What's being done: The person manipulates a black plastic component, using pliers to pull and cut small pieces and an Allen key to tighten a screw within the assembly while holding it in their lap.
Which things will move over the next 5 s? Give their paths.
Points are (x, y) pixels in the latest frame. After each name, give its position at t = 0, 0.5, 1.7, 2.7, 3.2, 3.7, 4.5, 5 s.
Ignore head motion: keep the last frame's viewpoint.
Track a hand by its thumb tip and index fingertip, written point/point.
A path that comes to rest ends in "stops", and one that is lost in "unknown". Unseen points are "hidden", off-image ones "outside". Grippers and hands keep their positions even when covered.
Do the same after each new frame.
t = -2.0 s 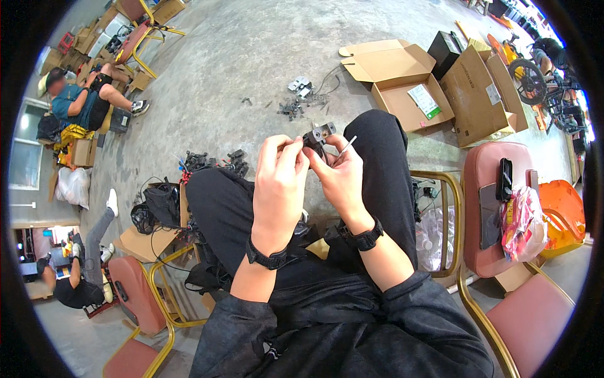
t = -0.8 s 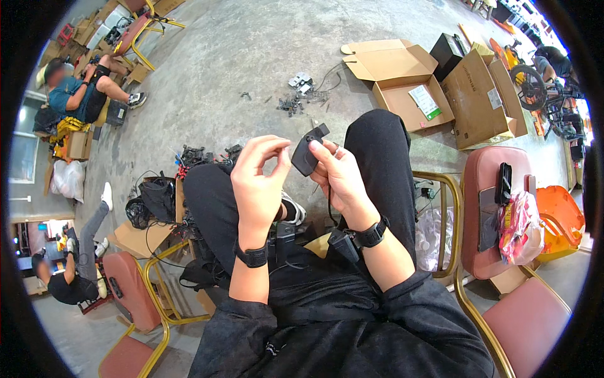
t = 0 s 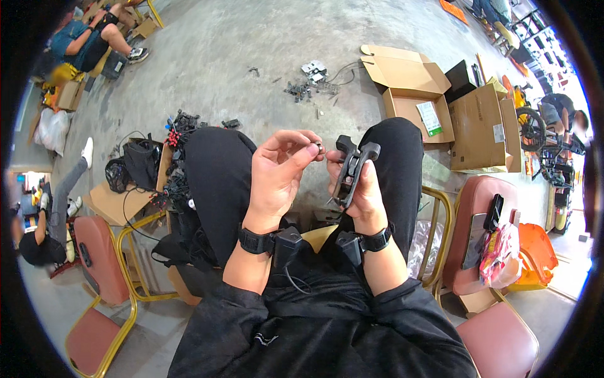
black plastic lever housing with cable: (349, 172) (339, 171) (347, 171) (334, 169) (333, 170) (329, 162) (325, 156) (325, 157)
silver Allen key: (330, 199) hidden (326, 212) (316, 207) (320, 205) (322, 201) (319, 193) (320, 192)
small metal nut: (319, 147) (321, 154) (317, 166) (322, 162) (322, 164) (320, 158) (314, 149) (315, 149)
left hand: (310, 151)/(305, 139) (317, 163)/(311, 155) (319, 176)/(309, 170) (318, 172)/(310, 159) (318, 172)/(315, 156) (312, 164)/(313, 153) (309, 153)/(309, 143) (312, 152)/(310, 145)
right hand: (369, 163)/(326, 153) (348, 172)/(332, 161) (365, 165)/(327, 154) (349, 160)/(324, 153) (346, 161)/(323, 152) (342, 150)/(325, 152) (338, 144)/(326, 146) (336, 147)/(327, 144)

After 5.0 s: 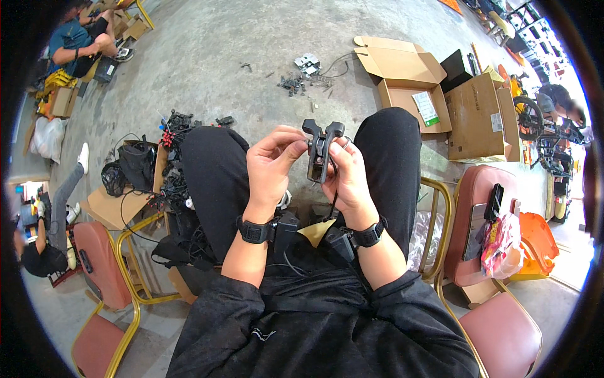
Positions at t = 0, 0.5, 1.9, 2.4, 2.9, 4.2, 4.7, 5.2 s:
black plastic lever housing with cable: (320, 150) (320, 148) (317, 148) (319, 148) (358, 147) (354, 151) (341, 157) (358, 171)
green and yellow pliers: hidden hidden hidden hidden (201, 226) (262, 202) (256, 196) (186, 167)
left hand: (306, 146)/(304, 139) (306, 149)/(304, 136) (300, 148)/(302, 139) (304, 147)/(305, 139) (320, 170)/(316, 161) (268, 214)/(248, 194) (261, 203)/(247, 193) (178, 173)/(180, 176)
right hand: (330, 140)/(321, 137) (335, 137)/(320, 142) (330, 137)/(315, 142) (326, 139)/(318, 138) (373, 139)/(348, 151) (363, 144)/(336, 136) (354, 143)/(324, 140) (373, 158)/(345, 163)

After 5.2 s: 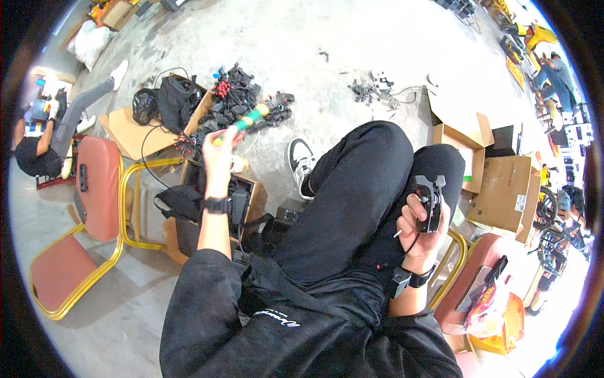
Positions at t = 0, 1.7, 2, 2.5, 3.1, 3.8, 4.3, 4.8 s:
black plastic lever housing with cable: (428, 203) (430, 209) (428, 203) (427, 202) (459, 191) (430, 214) (431, 227) (426, 226)
green and yellow pliers: (242, 125) (259, 211) (221, 188) (191, 179) (345, 145) (400, 193) (389, 191) (392, 192)
silver Allen key: hidden hidden hidden hidden hidden (452, 217) (457, 232) (452, 235)
left hand: (231, 127)/(229, 130) (365, 236)/(337, 135) (318, 228)/(283, 109) (262, 217)/(229, 109) (368, 176)/(378, 137) (401, 187)/(408, 160) (397, 186)/(398, 152) (401, 189)/(402, 160)
right hand: (443, 197)/(421, 192) (442, 203)/(426, 199) (439, 199)/(426, 192) (438, 200)/(424, 190) (474, 188)/(453, 175) (446, 217)/(439, 187) (448, 234)/(438, 199) (441, 227)/(432, 197)

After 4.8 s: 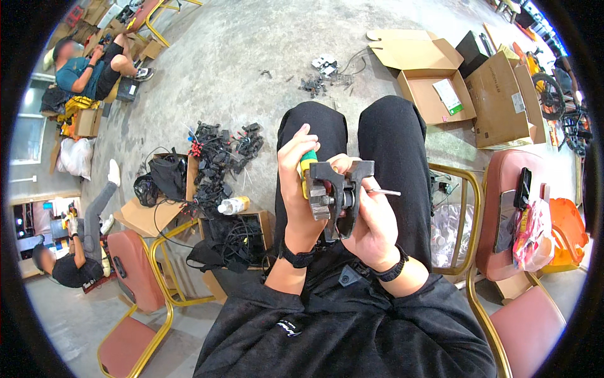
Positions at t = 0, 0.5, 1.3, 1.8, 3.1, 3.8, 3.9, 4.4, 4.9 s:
black plastic lever housing with cable: (343, 197) (340, 197) (341, 199) (344, 199) (341, 197) (338, 192) (337, 193) (345, 186) (290, 144)
green and yellow pliers: (311, 178) (311, 177) (312, 177) (312, 178) (311, 177) (308, 175) (308, 175) (313, 170) (267, 144)
silver Allen key: (385, 192) (382, 188) (383, 188) (384, 190) (383, 186) (382, 186) (381, 186) (390, 176) (403, 140)
left hand: (336, 166)/(311, 143) (336, 169)/(310, 142) (334, 164)/(315, 145) (339, 170)/(314, 144) (337, 171)/(313, 142) (327, 162)/(307, 142) (329, 162)/(310, 143) (334, 160)/(318, 144) (311, 130)/(300, 120)
right hand: (360, 191)/(338, 164) (355, 189)/(332, 170) (358, 191)/(335, 171) (358, 192)/(335, 173) (358, 188)/(335, 169) (352, 184)/(335, 165) (350, 181)/(330, 160) (366, 172)/(342, 148) (380, 143)/(371, 174)

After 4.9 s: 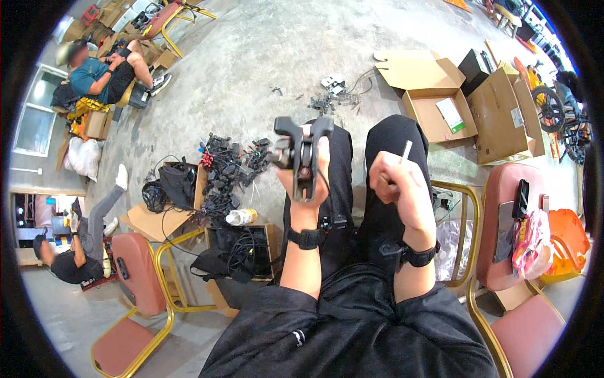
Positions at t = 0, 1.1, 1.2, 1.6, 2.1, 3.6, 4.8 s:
black plastic lever housing with cable: (303, 157) (303, 181) (301, 184) (265, 220) (285, 186) (289, 193) (299, 195)
green and yellow pliers: (282, 156) (288, 175) (285, 177) (269, 195) (271, 179) (278, 183) (286, 185)
silver Allen key: (405, 154) (385, 156) (385, 159) (347, 227) (294, 313) (310, 202) (321, 204)
left hand: (322, 145)/(313, 135) (309, 160)/(317, 156) (311, 155)/(316, 154) (294, 187)/(296, 179) (299, 173)/(296, 165) (311, 173)/(308, 165) (314, 169)/(312, 166)
right hand: (385, 157)/(376, 185) (369, 171)/(365, 179) (374, 170)/(371, 177) (343, 241)/(333, 224) (291, 322)/(280, 305) (317, 213)/(316, 201) (334, 215)/(326, 200)

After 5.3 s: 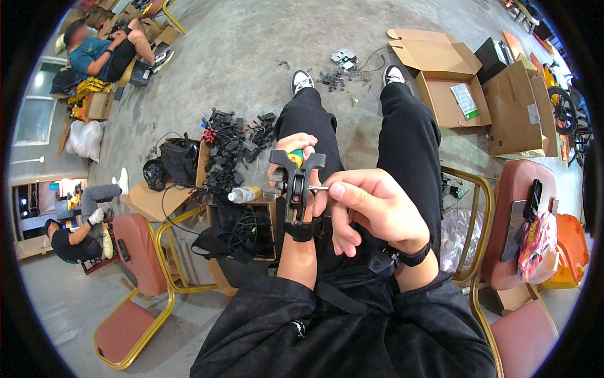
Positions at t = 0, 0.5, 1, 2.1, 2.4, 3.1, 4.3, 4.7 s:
black plastic lever housing with cable: (296, 184) (277, 180) (283, 177) (301, 175) (302, 177) (291, 175) (316, 163) (305, 160)
green and yellow pliers: (285, 173) (281, 156) (287, 152) (287, 165) (287, 166) (278, 163) (299, 154) (288, 152)
silver Allen key: (321, 188) (311, 181) (305, 188) (326, 183) (327, 182) (324, 178) (341, 171) (331, 167)
left hand: (308, 145)/(307, 143) (303, 147)/(298, 144) (307, 146)/(303, 140) (323, 151)/(316, 142) (319, 146)/(315, 142) (314, 145)/(309, 141) (325, 147)/(321, 136) (321, 146)/(318, 138)
right hand: (332, 184)/(318, 211) (322, 181)/(308, 198) (316, 199)/(311, 186) (336, 194)/(332, 180) (339, 185)/(324, 201) (336, 174)/(321, 207) (346, 178)/(336, 176) (345, 157)/(325, 190)

